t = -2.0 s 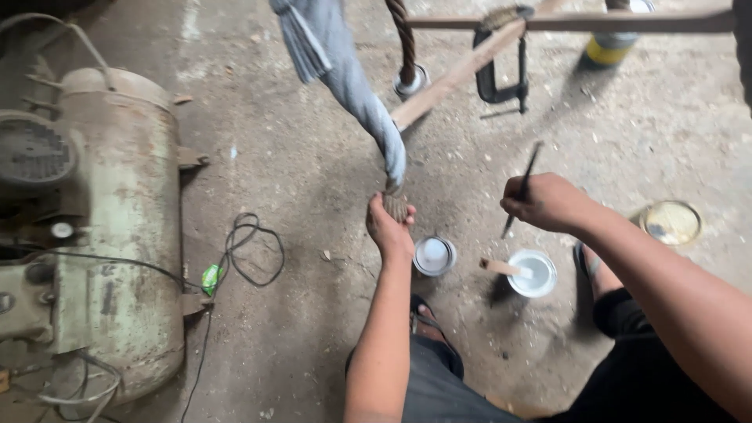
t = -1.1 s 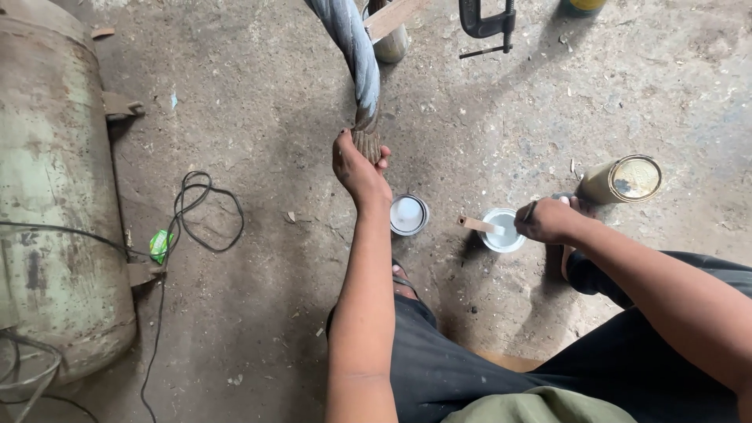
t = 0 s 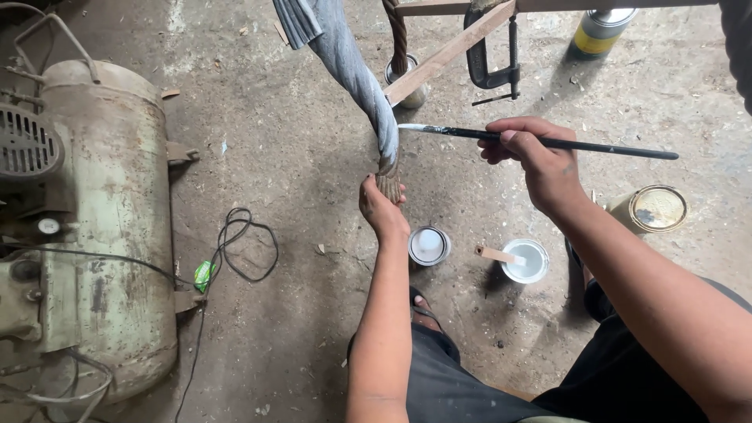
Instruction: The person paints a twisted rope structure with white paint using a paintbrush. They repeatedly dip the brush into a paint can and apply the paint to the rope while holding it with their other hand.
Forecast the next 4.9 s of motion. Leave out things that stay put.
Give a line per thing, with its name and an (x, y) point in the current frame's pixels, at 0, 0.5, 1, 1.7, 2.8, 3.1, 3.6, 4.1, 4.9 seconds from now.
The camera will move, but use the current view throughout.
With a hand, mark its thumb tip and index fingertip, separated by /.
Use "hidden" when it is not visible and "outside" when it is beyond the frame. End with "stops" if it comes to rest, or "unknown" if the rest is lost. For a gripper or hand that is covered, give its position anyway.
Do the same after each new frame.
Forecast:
long black paintbrush: (538, 141) (540, 144) (525, 170) (527, 180) (538, 123) (542, 116) (550, 119) (539, 152) (521, 209)
right hand: (501, 136)/(485, 126) (499, 141)/(481, 133) (481, 166)/(465, 163) (481, 175)/(466, 173) (501, 113)/(483, 109) (502, 109)/(484, 108) (502, 119)/(485, 120) (494, 150)/(477, 148) (473, 195)/(462, 192)

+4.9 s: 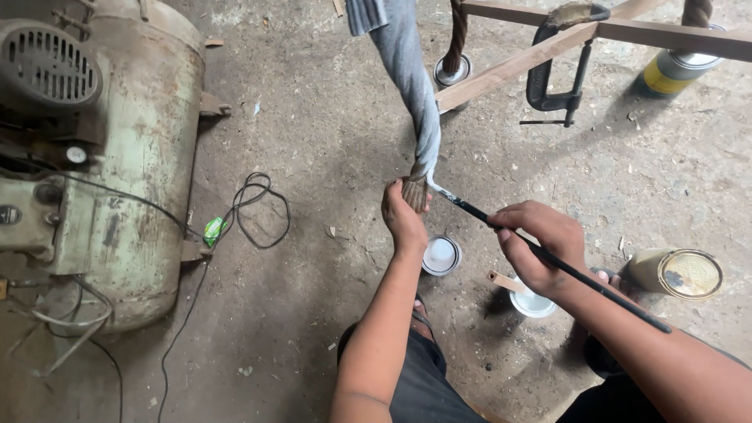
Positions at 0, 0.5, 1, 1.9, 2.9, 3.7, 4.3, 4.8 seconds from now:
long black paintbrush: (548, 256) (561, 229) (538, 256) (521, 276) (536, 266) (564, 220) (555, 272) (563, 246)
right hand: (500, 228)/(489, 222) (511, 203)/(499, 210) (490, 217)/(487, 223) (479, 233)/(476, 236) (499, 226)/(496, 230) (538, 227)/(540, 228) (545, 282)/(548, 278) (542, 258)/(541, 251)

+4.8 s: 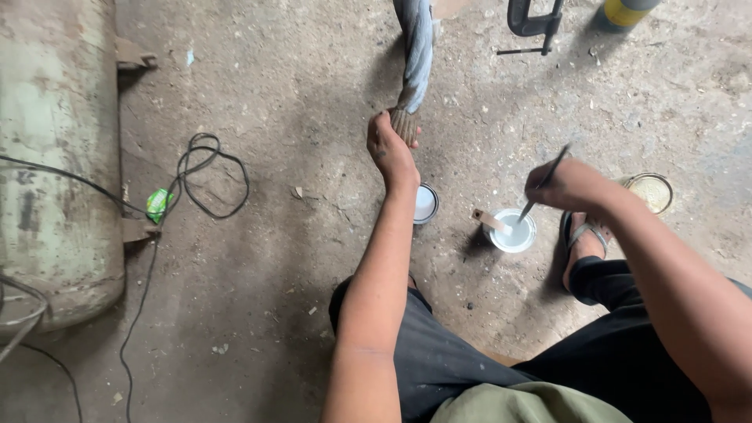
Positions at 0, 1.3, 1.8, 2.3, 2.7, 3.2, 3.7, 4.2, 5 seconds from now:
long black paintbrush: (544, 182) (560, 197) (540, 200) (566, 165) (556, 184) (587, 151) (607, 123) (596, 127) (595, 151)
right hand: (525, 196)/(521, 190) (513, 169)/(505, 165) (503, 170)/(496, 168) (533, 134)/(524, 132) (516, 159)/(508, 158) (545, 120)/(531, 122) (567, 100)/(551, 99) (561, 103)/(544, 98) (555, 121)/(543, 115)

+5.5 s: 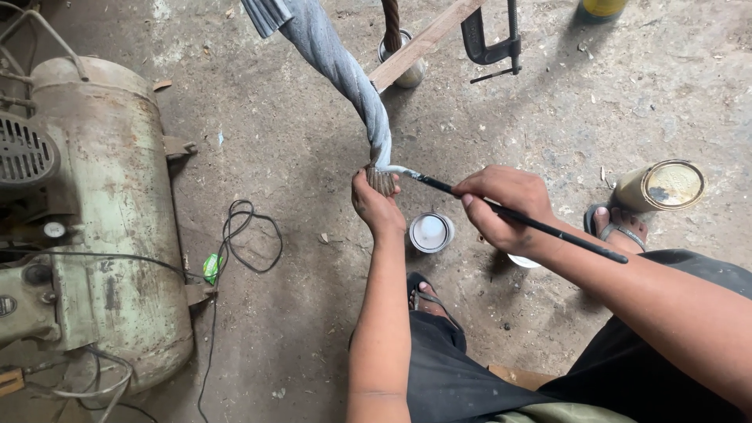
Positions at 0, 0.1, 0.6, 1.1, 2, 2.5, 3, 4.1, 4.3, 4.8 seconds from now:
long black paintbrush: (506, 213) (513, 213) (505, 203) (510, 192) (503, 126) (521, 119) (518, 119) (540, 142) (527, 132) (540, 160)
right hand: (463, 193)/(455, 196) (466, 191)/(457, 195) (464, 183)/(453, 184) (467, 179)/(453, 179) (479, 122)/(464, 129) (500, 114)/(482, 119) (497, 114)/(478, 114) (493, 135)/(476, 133) (493, 118)/(476, 110) (501, 146)/(485, 144)

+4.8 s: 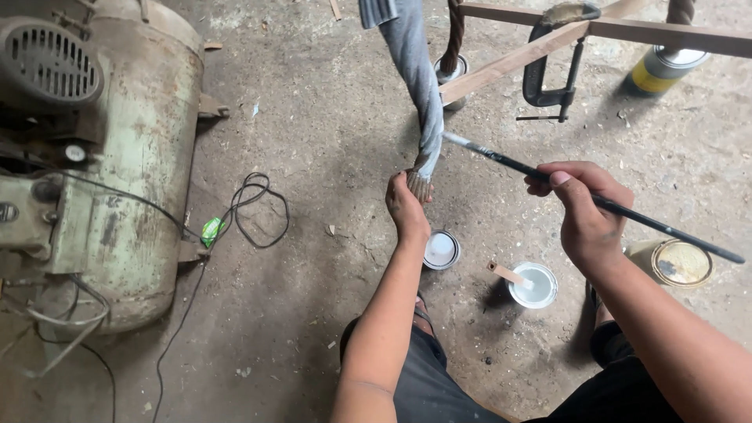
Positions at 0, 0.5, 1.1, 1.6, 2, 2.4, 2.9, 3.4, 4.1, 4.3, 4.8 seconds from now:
long black paintbrush: (591, 197) (580, 194) (607, 232) (566, 289) (569, 312) (566, 314) (539, 193) (432, 122) (410, 107) (403, 108) (401, 111)
left hand: (402, 175)/(415, 176) (403, 176)/(415, 175) (412, 169)/(424, 169) (403, 163)/(425, 173) (399, 156)/(426, 168) (406, 157)/(431, 166) (406, 159)/(438, 164) (407, 164)/(438, 168) (402, 161)/(435, 167) stops
right hand: (557, 176)/(540, 171) (545, 171)/(532, 165) (577, 229)/(577, 232) (552, 290)/(554, 284) (548, 307)/(549, 298) (548, 315)/(549, 308) (523, 187)/(528, 198) (401, 143)/(410, 138) (388, 120)/(406, 138) (380, 129)/(386, 131) (379, 131)/(383, 133)

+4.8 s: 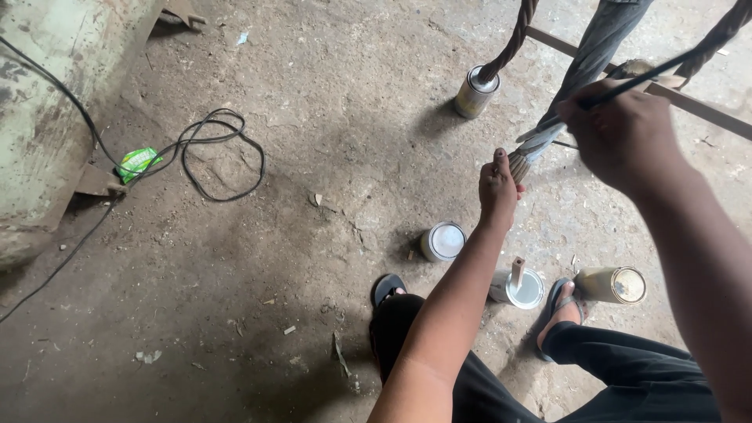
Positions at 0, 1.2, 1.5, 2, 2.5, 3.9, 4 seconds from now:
long black paintbrush: (617, 90) (617, 58) (634, 51) (644, 51) (676, 57) (666, 116) (685, 110)
right hand: (566, 105)/(567, 108) (579, 77)/(595, 93) (583, 75)/(586, 79) (585, 76)/(595, 84) (644, 53)/(649, 65) (649, 98)/(656, 103) (662, 91)/(672, 97)

